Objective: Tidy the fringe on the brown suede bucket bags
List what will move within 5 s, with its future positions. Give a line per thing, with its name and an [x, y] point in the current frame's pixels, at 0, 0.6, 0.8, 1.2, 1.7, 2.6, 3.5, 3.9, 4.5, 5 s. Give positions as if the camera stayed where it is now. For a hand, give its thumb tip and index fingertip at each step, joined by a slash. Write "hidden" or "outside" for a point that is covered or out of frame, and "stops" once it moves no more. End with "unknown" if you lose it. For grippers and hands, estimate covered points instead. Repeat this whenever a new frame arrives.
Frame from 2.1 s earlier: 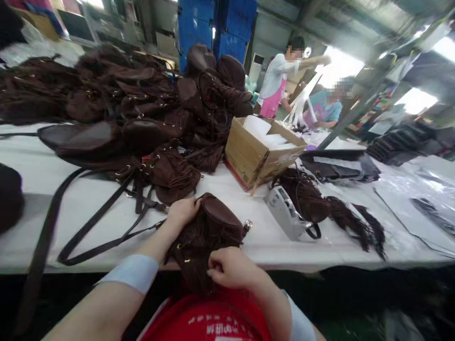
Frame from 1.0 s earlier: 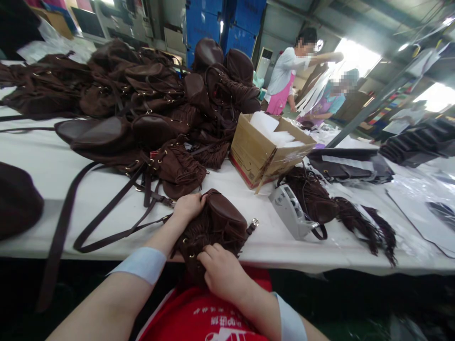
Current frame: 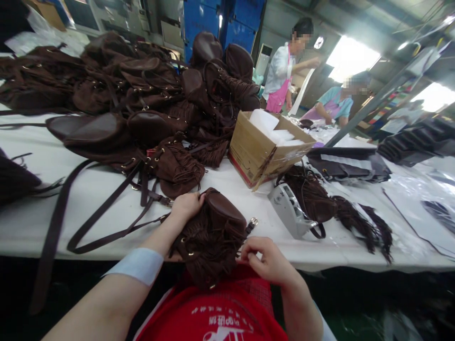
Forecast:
right hand: [250, 257]/[243, 263] [217, 261]/[214, 263] [224, 271]/[221, 276] [237, 260]/[228, 261] [211, 259]/[209, 256] [226, 276]/[223, 276] [227, 268]/[220, 262] [235, 271]/[231, 273] [221, 262]/[213, 254] [231, 279]/[224, 282]

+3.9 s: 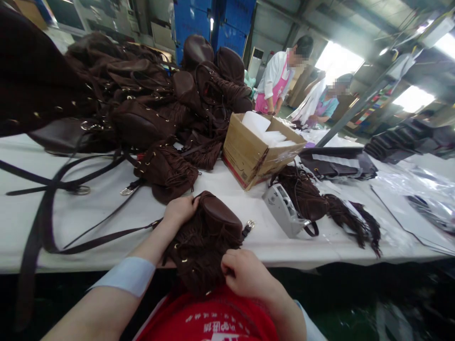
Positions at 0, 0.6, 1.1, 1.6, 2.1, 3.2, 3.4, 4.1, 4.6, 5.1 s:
right hand: [231, 275]/[227, 276] [217, 266]/[209, 258] [227, 283]/[219, 287] [251, 289]/[238, 297] [219, 277]/[211, 269] [225, 265]/[215, 249] [223, 261]/[219, 257] [238, 274]/[232, 270] [238, 249]/[232, 247] [262, 249]/[257, 246]

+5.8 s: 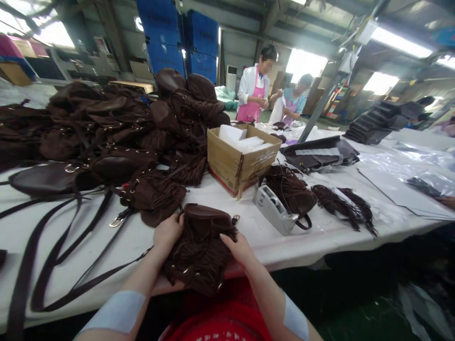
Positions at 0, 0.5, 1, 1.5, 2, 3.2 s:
brown suede fringed bucket bag: [200, 246] [205, 253] [213, 255] [220, 240] [221, 227] [216, 227]
left hand: [185, 215]/[181, 222] [184, 214]/[184, 221] [191, 223]/[190, 230] [190, 221]/[189, 219] [229, 257]/[232, 249] [241, 252]/[243, 234]
right hand: [221, 236]/[222, 233] [225, 235]/[224, 230] [235, 234]/[228, 235] [240, 229]/[232, 230] [244, 224]/[234, 225] [243, 225]/[236, 227]

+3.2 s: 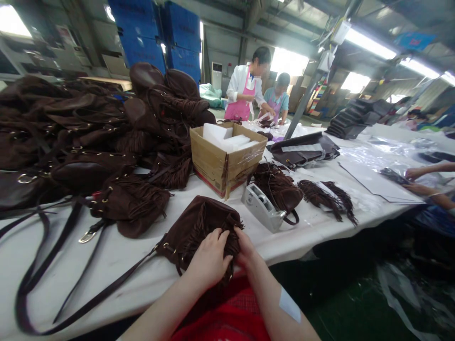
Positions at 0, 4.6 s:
brown suede fringed bucket bag: [203, 232] [279, 182]
brown suede fringed bucket bag: [135, 206] [151, 214]
left hand: [229, 257]/[231, 237] [144, 203]/[141, 192]

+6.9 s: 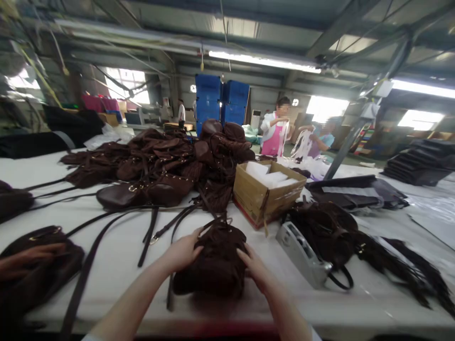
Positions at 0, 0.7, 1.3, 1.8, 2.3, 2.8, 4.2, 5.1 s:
brown suede fringed bucket bag: [213, 260] [220, 268] [219, 272] [218, 272] [219, 268] [219, 268] [219, 270] [222, 278]
left hand: [203, 250]/[207, 233] [216, 249]/[221, 248] [214, 258]/[216, 257] [216, 255]/[216, 257] [217, 252]/[215, 255] [217, 252]/[215, 255] [230, 260]/[227, 256] [232, 240]/[235, 242]
right hand: [239, 251]/[237, 244] [226, 278]/[223, 263] outside [225, 275]/[224, 272] [210, 324]/[206, 316] [211, 322]/[217, 326] [229, 283]/[226, 269] [255, 295]/[250, 283]

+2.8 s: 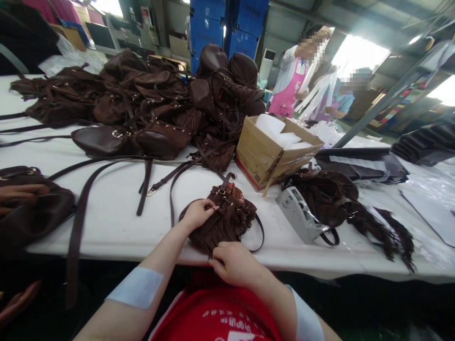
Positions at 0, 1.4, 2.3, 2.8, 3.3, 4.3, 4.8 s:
brown suede fringed bucket bag: [219, 221] [219, 222] [223, 232] [216, 235] [213, 236] stops
left hand: [217, 207]/[215, 209] [230, 215]/[227, 211] [235, 198]/[237, 200] [218, 200]/[223, 206] [219, 200]/[226, 207] unknown
right hand: [212, 264]/[217, 266] [229, 234]/[226, 222] [255, 247]/[252, 238] [227, 239]/[222, 227] [235, 239]/[231, 227] [179, 280]/[159, 258] [211, 250]/[207, 254]

